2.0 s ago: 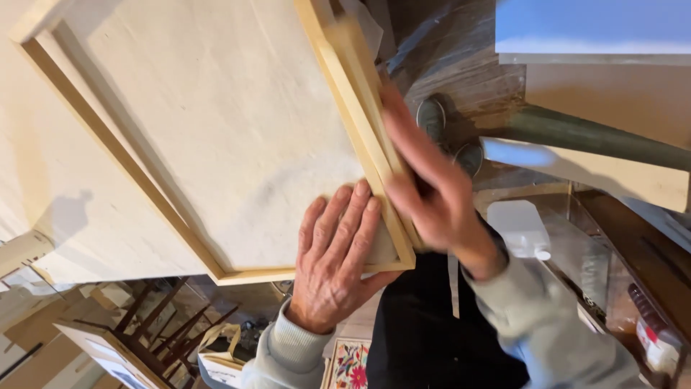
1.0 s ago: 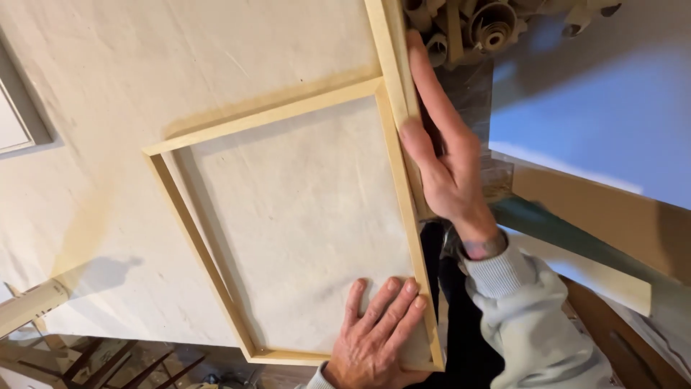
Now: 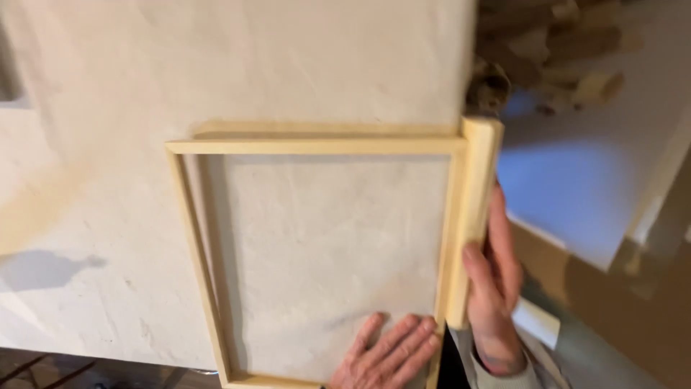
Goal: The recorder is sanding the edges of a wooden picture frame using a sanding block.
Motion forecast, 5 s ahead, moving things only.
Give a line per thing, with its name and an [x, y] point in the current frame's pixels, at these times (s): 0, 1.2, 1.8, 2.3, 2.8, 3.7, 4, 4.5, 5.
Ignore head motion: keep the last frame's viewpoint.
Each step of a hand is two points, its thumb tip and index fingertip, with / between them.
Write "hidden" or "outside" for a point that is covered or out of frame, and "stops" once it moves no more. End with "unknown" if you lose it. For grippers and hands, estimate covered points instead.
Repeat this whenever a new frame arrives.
wooden picture frame: [322, 265] [320, 265] [322, 268] [319, 269] [304, 277] [304, 275] [303, 267] [304, 260] [316, 263]
long wooden sanding block: [473, 221] [463, 232] [470, 238] [469, 256] [470, 132] [464, 104] [461, 230] [450, 159] [470, 105]
left hand: [408, 375]/[427, 334] [412, 365]/[426, 326] [413, 369]/[429, 333] [407, 360]/[424, 334] [397, 363]/[407, 342] [397, 365]/[409, 338] [398, 363]/[410, 339] [398, 363]/[415, 333] [405, 371]/[423, 334]
right hand: [472, 233]/[499, 172] [467, 238]/[493, 181] [473, 237]/[497, 181] [461, 263]/[484, 212] [464, 199]/[495, 152] [455, 178]/[485, 130] [456, 250]/[473, 207] [452, 207]/[475, 160] [464, 157]/[491, 113]

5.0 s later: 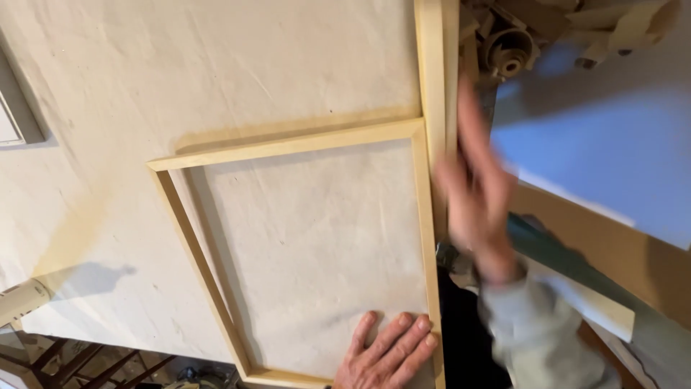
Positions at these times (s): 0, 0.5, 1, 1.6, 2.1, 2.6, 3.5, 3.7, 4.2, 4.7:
wooden picture frame: [313, 265] [306, 291] [345, 302] [345, 302] [345, 302] [345, 302] [326, 309] [331, 300] [398, 338] outside
long wooden sanding block: [439, 97] [547, 285] [543, 310] [546, 326] [542, 316] [557, 307] outside outside stops
left hand: [409, 366]/[426, 331] [424, 352]/[435, 336] [436, 275]/[425, 198] [430, 246]/[404, 143] [445, 319]/[416, 222] outside [260, 337]/[228, 310] [269, 323]/[234, 293] [268, 346]/[249, 316] outside
right hand: [442, 154]/[466, 102] [555, 285]/[573, 251] [558, 326]/[580, 294] [564, 344]/[586, 314] [556, 339]/[580, 308] [569, 336]/[587, 295] [302, 22]/outside [375, 68]/outside [572, 383]/[604, 342] unknown

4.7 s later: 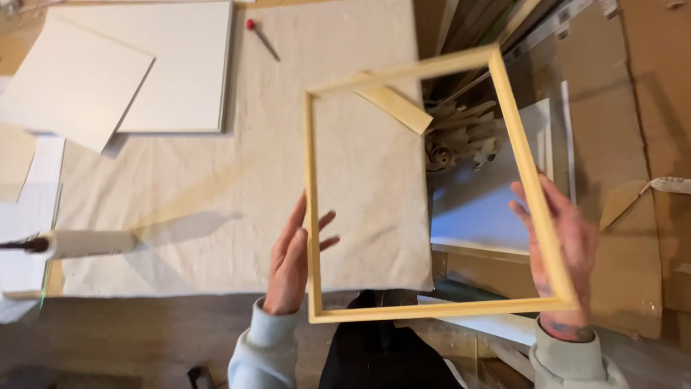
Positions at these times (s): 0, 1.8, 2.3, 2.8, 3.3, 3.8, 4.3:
wooden picture frame: [423, 192] [383, 205] [322, 216] [352, 200] [348, 195] [355, 194] [359, 202]
left hand: [298, 228]/[305, 194] [254, 228]/[272, 185] [276, 226]/[262, 190] [246, 228]/[227, 191] [245, 225]/[232, 188] [265, 251]/[252, 218] [268, 253]/[256, 222]

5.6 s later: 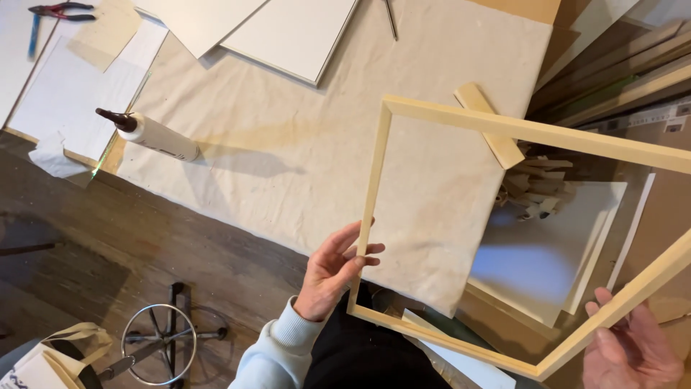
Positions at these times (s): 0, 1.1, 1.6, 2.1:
wooden picture frame: [507, 232] [399, 200] [385, 184] [385, 184]
left hand: [360, 260]/[360, 222] [326, 189]/[327, 169] [410, 254]/[408, 219] [338, 234]/[293, 235]
right hand: [602, 334]/[626, 311] [444, 244]/[457, 222] [450, 255]/[434, 250] [385, 245]/[338, 234]

